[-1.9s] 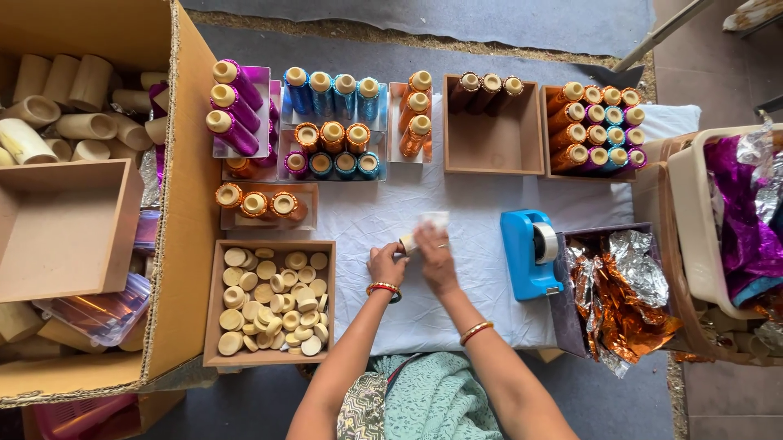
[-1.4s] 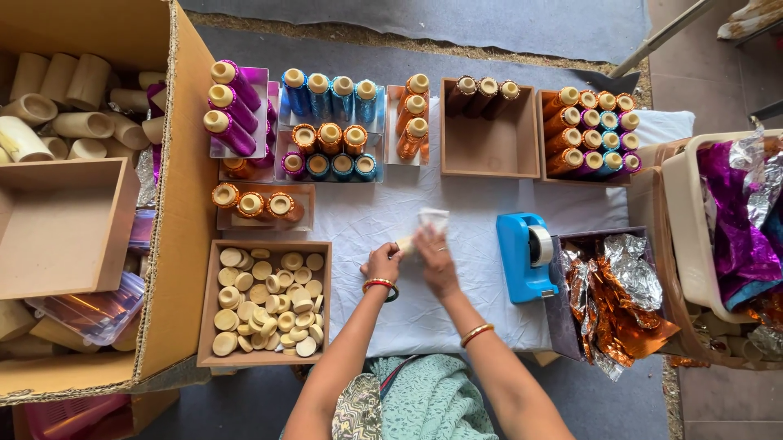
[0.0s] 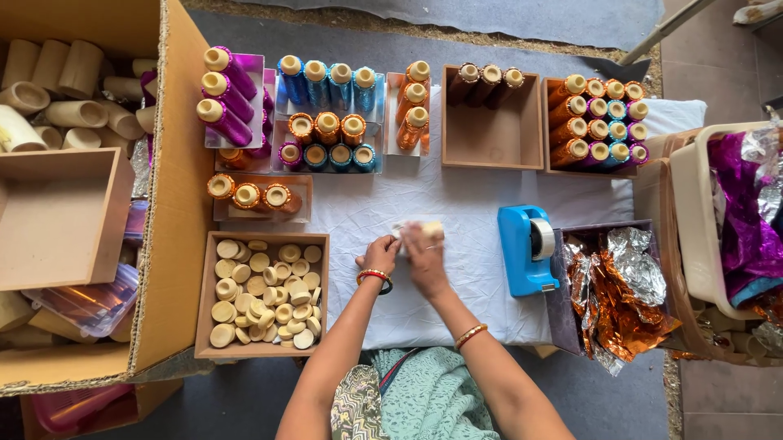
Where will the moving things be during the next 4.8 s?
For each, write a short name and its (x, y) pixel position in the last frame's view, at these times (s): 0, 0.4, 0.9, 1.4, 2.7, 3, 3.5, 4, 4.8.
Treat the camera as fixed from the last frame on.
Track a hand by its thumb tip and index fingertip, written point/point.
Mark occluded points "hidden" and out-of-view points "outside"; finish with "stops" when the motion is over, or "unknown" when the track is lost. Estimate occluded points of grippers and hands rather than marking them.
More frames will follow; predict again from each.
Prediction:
pale wooden cylinder: (421, 232) (415, 237) (416, 235) (418, 233) (402, 234) (405, 238) (414, 240) (412, 236) (408, 242)
small white cloth: (410, 235) (429, 232) (424, 231) (433, 228) (410, 240) (412, 240) (429, 238) (433, 233) (398, 231)
left hand: (399, 240)/(398, 246) (399, 240)/(399, 249) (404, 253)/(402, 247) (406, 245)/(402, 246) (404, 259)/(403, 248) (389, 247)/(388, 239) (399, 243)/(393, 243) (398, 241)/(394, 244) (391, 243)/(390, 241)
right hand: (415, 254)/(409, 225) (427, 249)/(422, 220) (412, 255)/(421, 219) (417, 253)/(428, 212) (418, 255)/(410, 220) (419, 251)/(407, 221) (410, 265)/(424, 227) (413, 257)/(426, 219) (404, 253)/(395, 229)

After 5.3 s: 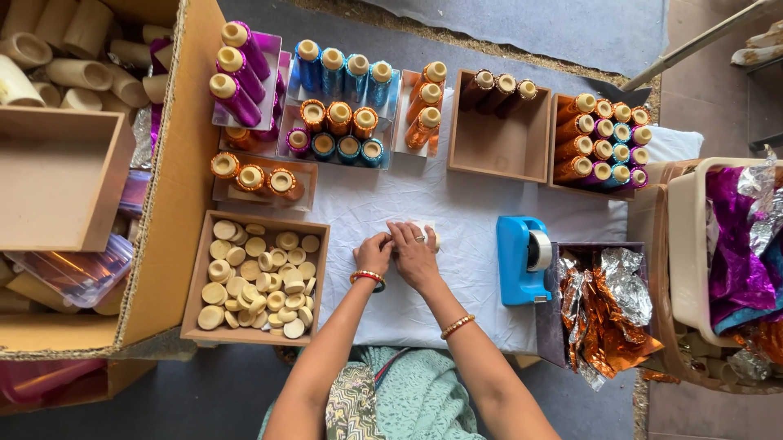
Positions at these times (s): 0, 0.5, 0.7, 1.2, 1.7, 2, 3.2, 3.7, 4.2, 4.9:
small white cloth: (418, 232) (419, 235) (413, 235) (431, 243) (447, 238) (418, 235) (420, 227) hidden hidden (446, 241)
left hand: (394, 239)/(393, 241) (395, 242)/(394, 242) (400, 242)/(397, 245) (406, 251)/(402, 249) (406, 255)/(400, 251) (398, 245)/(397, 244) stops
right hand: (394, 250)/(391, 221) (393, 257)/(386, 221) (410, 257)/(407, 215) (419, 258)/(420, 225) (426, 254)/(424, 222) (398, 252)/(392, 226) (410, 258)/(393, 225) (411, 254)/(398, 228) (408, 251)/(394, 226) (432, 254)/(418, 228)

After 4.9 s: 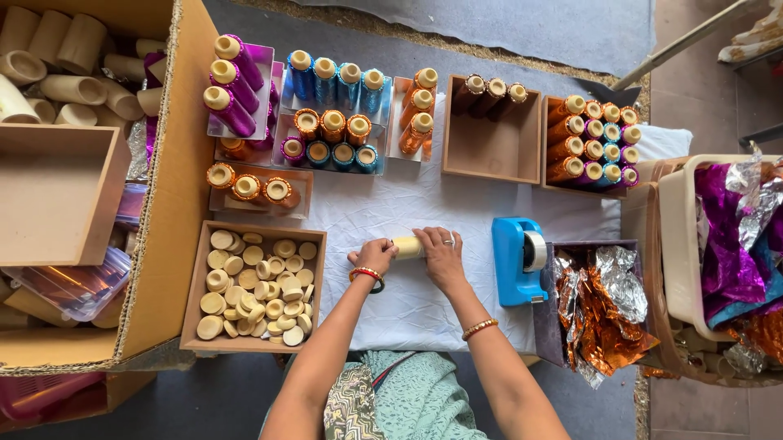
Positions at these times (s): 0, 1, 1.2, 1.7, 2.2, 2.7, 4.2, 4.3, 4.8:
pale wooden cylinder: (414, 247) (411, 249) (416, 247) (407, 246) (405, 247) (410, 257) (402, 257) (398, 250) (398, 252)
small white cloth: (440, 241) (433, 238) (450, 238) (427, 255) (404, 243) (412, 240) (387, 230) (380, 228) (382, 223)
left hand: (397, 247)/(394, 253) (397, 253)/(394, 254) (396, 249)/(394, 252) (390, 239)/(389, 237) (403, 255)/(401, 235) (408, 255)/(418, 244) (390, 223)/(394, 220) (379, 221)/(385, 216) (380, 216)/(388, 212)
right hand: (427, 254)/(413, 228) (422, 257)/(407, 229) (451, 247)/(447, 218) (422, 255)/(430, 237) (402, 257)/(408, 234) (409, 261)/(417, 237) (402, 260)/(394, 250) (393, 263)/(394, 241) (392, 269)/(400, 234)

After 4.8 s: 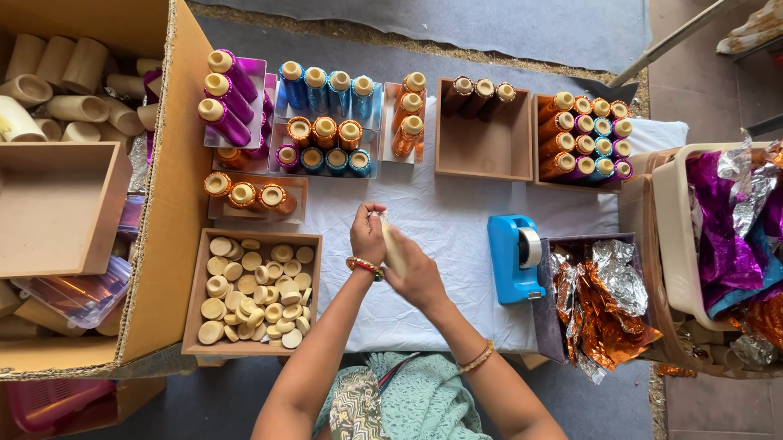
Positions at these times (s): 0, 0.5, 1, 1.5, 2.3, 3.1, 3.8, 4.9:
pale wooden cylinder: (393, 247) (397, 253) (400, 254) (400, 256) (406, 266) (420, 238) (412, 241) (413, 238)
small white cloth: (377, 220) (384, 221) (386, 221) (391, 224) (400, 229) (413, 231) (423, 233) (396, 229)
left hand: (375, 214)/(382, 209) (379, 213)/(388, 212) (383, 211)/(391, 211) (388, 213)/(396, 214) (395, 221)/(404, 219) (416, 229)/(421, 218) (436, 256)/(443, 229) (417, 234)/(418, 219)
right hand: (387, 263)/(393, 229) (387, 273)/(401, 229) (388, 273)/(400, 232) (392, 275)/(400, 236) (399, 270)/(399, 235) (426, 240)/(429, 232) (435, 243)/(433, 242) (428, 243)/(429, 241)

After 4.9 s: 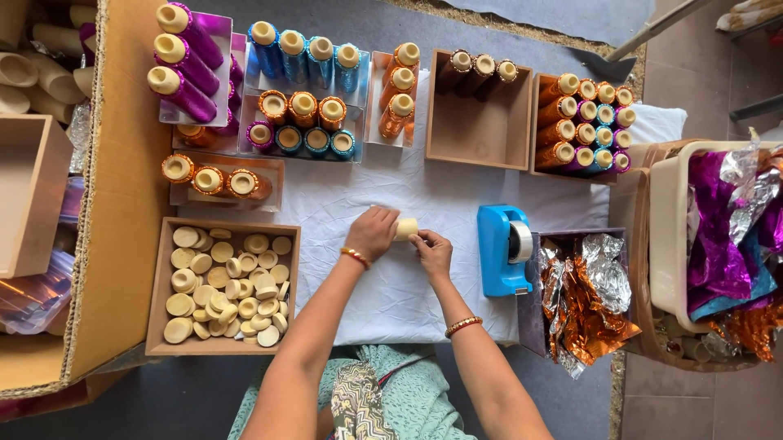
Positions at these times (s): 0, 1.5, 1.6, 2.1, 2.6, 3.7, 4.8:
small white cloth: (377, 221) (396, 226) (394, 225) (383, 218) (391, 222) hidden (377, 225)
left hand: (400, 228)/(401, 211) (423, 230)/(428, 208) (429, 238)/(440, 211) (415, 228)/(412, 211) (394, 217)/(391, 207) (391, 225)/(390, 212) (385, 244)/(397, 225)
right hand: (411, 235)/(412, 233) (418, 238)/(417, 234) (419, 238)/(417, 236) (415, 235)/(413, 235) (411, 242)/(415, 233) (396, 247)/(399, 240) (407, 233)/(404, 229)

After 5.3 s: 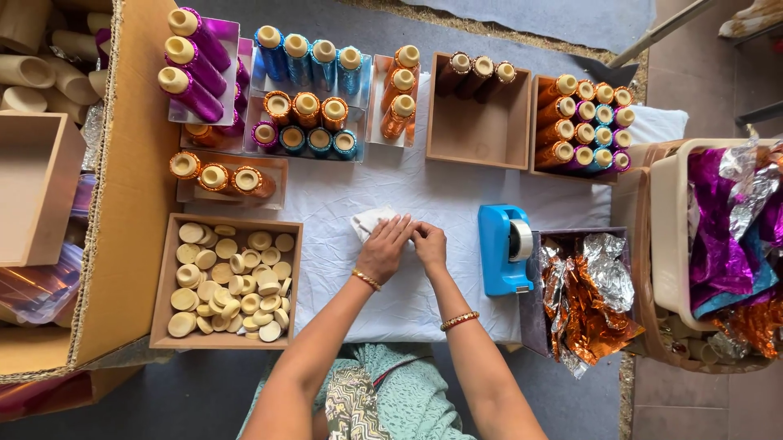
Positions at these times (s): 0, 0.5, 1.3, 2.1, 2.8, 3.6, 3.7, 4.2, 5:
pale wooden cylinder: (391, 229) (385, 231) (407, 225) (388, 240) (386, 247) (384, 248) (390, 246) (394, 249) (392, 228)
small white cloth: (373, 224) (385, 227) (391, 242) (370, 216) (370, 216) (366, 219) (368, 213) (367, 224) (346, 228)
left hand: (400, 239)/(408, 218) (399, 238)/(405, 213) (385, 233)/(390, 233) (370, 216)/(368, 207) (372, 214)/(380, 207) (366, 215)/(374, 209) (368, 212)/(377, 206) (368, 220)/(373, 210) (328, 211)/(340, 205)
right hand: (409, 228)/(407, 227) (409, 226)/(407, 230) (396, 233)/(416, 213) (389, 257)/(393, 228) (394, 244)/(386, 239) (380, 252)/(381, 236) (395, 240)/(381, 242) (402, 238)/(388, 243) (386, 248)/(395, 210)

